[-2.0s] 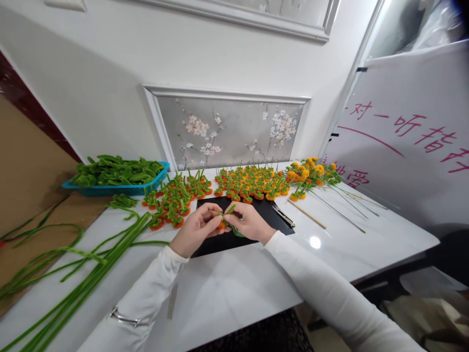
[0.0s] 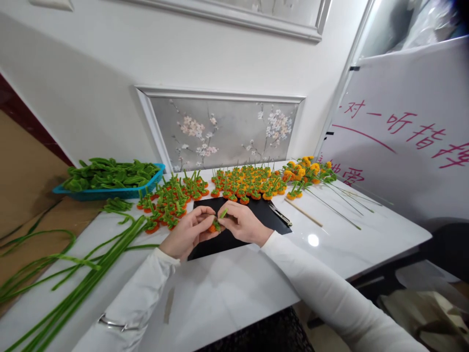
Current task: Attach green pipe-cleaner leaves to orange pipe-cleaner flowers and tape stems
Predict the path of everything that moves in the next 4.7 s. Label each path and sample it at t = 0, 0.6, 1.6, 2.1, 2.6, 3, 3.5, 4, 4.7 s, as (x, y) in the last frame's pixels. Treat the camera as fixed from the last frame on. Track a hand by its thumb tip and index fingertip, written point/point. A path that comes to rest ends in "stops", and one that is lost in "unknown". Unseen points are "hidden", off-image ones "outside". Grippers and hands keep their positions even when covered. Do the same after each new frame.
orange pipe-cleaner flower with green stem: (215, 226) (214, 223) (213, 232) (215, 232) (224, 210) (222, 212) (221, 213) (219, 203) (224, 201)
left hand: (217, 217)/(215, 215) (222, 225)/(220, 222) (213, 214)/(217, 219) (221, 224)/(220, 227) (229, 207)/(223, 209) (228, 207)/(222, 211) (226, 203)/(225, 211) (227, 206)/(226, 208) (230, 203)/(230, 201)
right hand: (222, 220)/(219, 222) (221, 220)/(222, 222) (220, 224)/(221, 227) (220, 221)/(221, 224) (229, 202)/(231, 206) (229, 203)/(226, 204) (225, 205)/(226, 206) (227, 203)/(226, 204) (232, 200)/(233, 202)

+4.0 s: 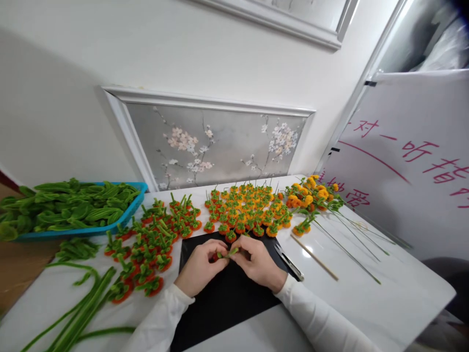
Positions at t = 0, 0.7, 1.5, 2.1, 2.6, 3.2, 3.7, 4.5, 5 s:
orange pipe-cleaner flower with green stem: (221, 255) (228, 254) (233, 256) (229, 284) (226, 281) (227, 274) (228, 274) (227, 270) (229, 267)
left hand: (232, 262)/(230, 263) (236, 257)/(235, 253) (239, 267)/(232, 268) (237, 275)/(232, 283) (235, 272)/(222, 279) (236, 265)/(228, 280) (237, 263)/(236, 277) (237, 258)/(225, 271) (235, 252)/(230, 268)
right hand: (232, 255)/(230, 255) (238, 251)/(239, 254) (234, 257)/(234, 262) (231, 269)/(233, 270) (235, 264)/(229, 264) (235, 260)/(228, 252) (234, 260)/(229, 258) (236, 255)/(232, 253) (235, 256)/(234, 256)

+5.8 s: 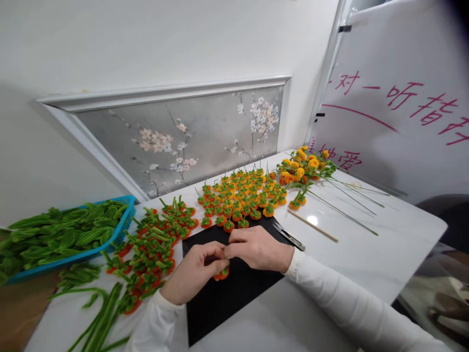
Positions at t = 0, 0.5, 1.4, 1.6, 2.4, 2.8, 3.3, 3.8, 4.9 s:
orange pipe-cleaner flower with green stem: (222, 272) (220, 258) (225, 255) (228, 253) (225, 269) (223, 275) (224, 271) (221, 283) (217, 284)
left hand: (230, 261)/(229, 269) (227, 251)/(231, 251) (227, 253)/(229, 257) (228, 256)/(233, 263) (230, 255)/(233, 245) (232, 258)/(233, 243) (226, 258)/(234, 238) (234, 266)/(234, 243) (229, 264)/(232, 239)
right hand: (233, 251)/(227, 255) (232, 246)/(233, 247) (232, 250)/(231, 252) (232, 253)/(227, 251) (236, 250)/(232, 253) (236, 253)/(233, 257) (233, 252)/(233, 256) (235, 256)/(230, 263) (238, 253)/(231, 263)

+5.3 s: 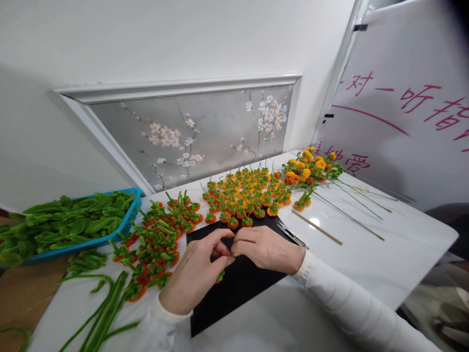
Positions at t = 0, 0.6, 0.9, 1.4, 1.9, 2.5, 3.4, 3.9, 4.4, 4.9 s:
orange pipe-cleaner flower with green stem: (220, 276) (218, 277) (220, 276) (215, 282) (216, 286) (207, 296) (200, 302) (203, 305) (200, 299) (211, 277)
roll of green floral tape: hidden hidden hidden hidden (255, 253) (239, 269) stops
small metal thread snips: (292, 237) (292, 237) (292, 237) (292, 237) (287, 232) (248, 272) (222, 304) (223, 292) (221, 258) (262, 237)
left hand: (231, 258)/(239, 237) (232, 257)/(238, 237) (230, 258)/(239, 237) (237, 262)/(238, 242) (230, 262)/(227, 255) (225, 267)/(225, 269) (212, 272)/(209, 268) (217, 274)/(215, 276) (212, 270)/(209, 271) (226, 250)/(221, 251)
right hand: (238, 250)/(235, 255) (239, 250)/(235, 255) (238, 250)/(236, 254) (236, 253)/(236, 260) (288, 227)/(295, 225) (249, 279)/(251, 293) (222, 281)/(213, 313) (220, 266)/(214, 296) (227, 258)/(223, 265) (257, 238)/(254, 230)

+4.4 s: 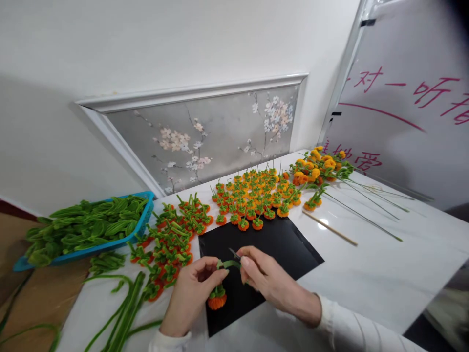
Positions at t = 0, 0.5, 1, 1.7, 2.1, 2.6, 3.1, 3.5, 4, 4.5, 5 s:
orange pipe-cleaner flower with green stem: (217, 297) (228, 276) (229, 275) (230, 274) (226, 279) (228, 276) (227, 279) (230, 283) (229, 284) (232, 273) (227, 273)
small metal thread snips: (237, 257) (276, 237) (299, 244) stops
left hand: (228, 269)/(224, 271) (241, 249)/(236, 250) (237, 257)/(237, 264) (240, 253)/(247, 257) (237, 253)/(238, 247) (234, 256)/(240, 252) (239, 255)/(237, 243) (242, 259)/(241, 247) (245, 256)/(241, 252) (238, 261)/(242, 275) (240, 249)/(244, 267)
right hand: (242, 257)/(238, 264) (270, 238)/(266, 230) (238, 255)/(243, 257) (241, 251)/(243, 247) (246, 249)/(243, 255) (245, 253)/(246, 255) (250, 242)/(244, 242) (244, 255)/(246, 262) (248, 252)/(247, 255) (247, 253)/(251, 255) (256, 229)/(251, 236)

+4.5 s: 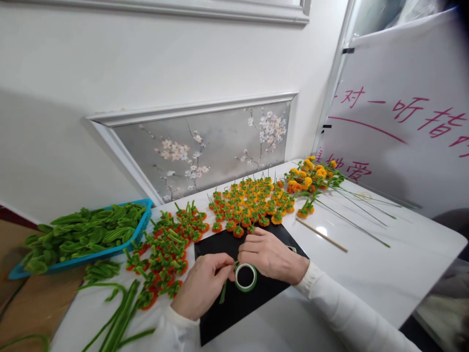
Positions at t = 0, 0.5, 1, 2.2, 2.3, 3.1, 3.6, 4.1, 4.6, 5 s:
orange pipe-cleaner flower with green stem: (226, 279) (221, 278) (229, 273) (238, 283) (238, 284) (238, 294) (238, 283) (238, 285) (234, 283) (236, 276)
left hand: (232, 267)/(235, 281) (234, 256)/(237, 273) (241, 257)/(240, 256) (248, 261)/(248, 268) (250, 262)/(249, 272) (246, 264)/(245, 276) (239, 254)/(248, 262) (245, 253)/(244, 263) (242, 249)/(247, 260) (244, 253)/(245, 259)
right hand: (241, 259)/(245, 262) (249, 236)/(244, 242) (235, 251)/(237, 253) (242, 256)/(241, 259) (242, 256)/(242, 260) (261, 228)/(258, 231) (245, 245)/(247, 252) (246, 237)/(236, 239) (242, 248)/(237, 249) (246, 236)/(239, 239)

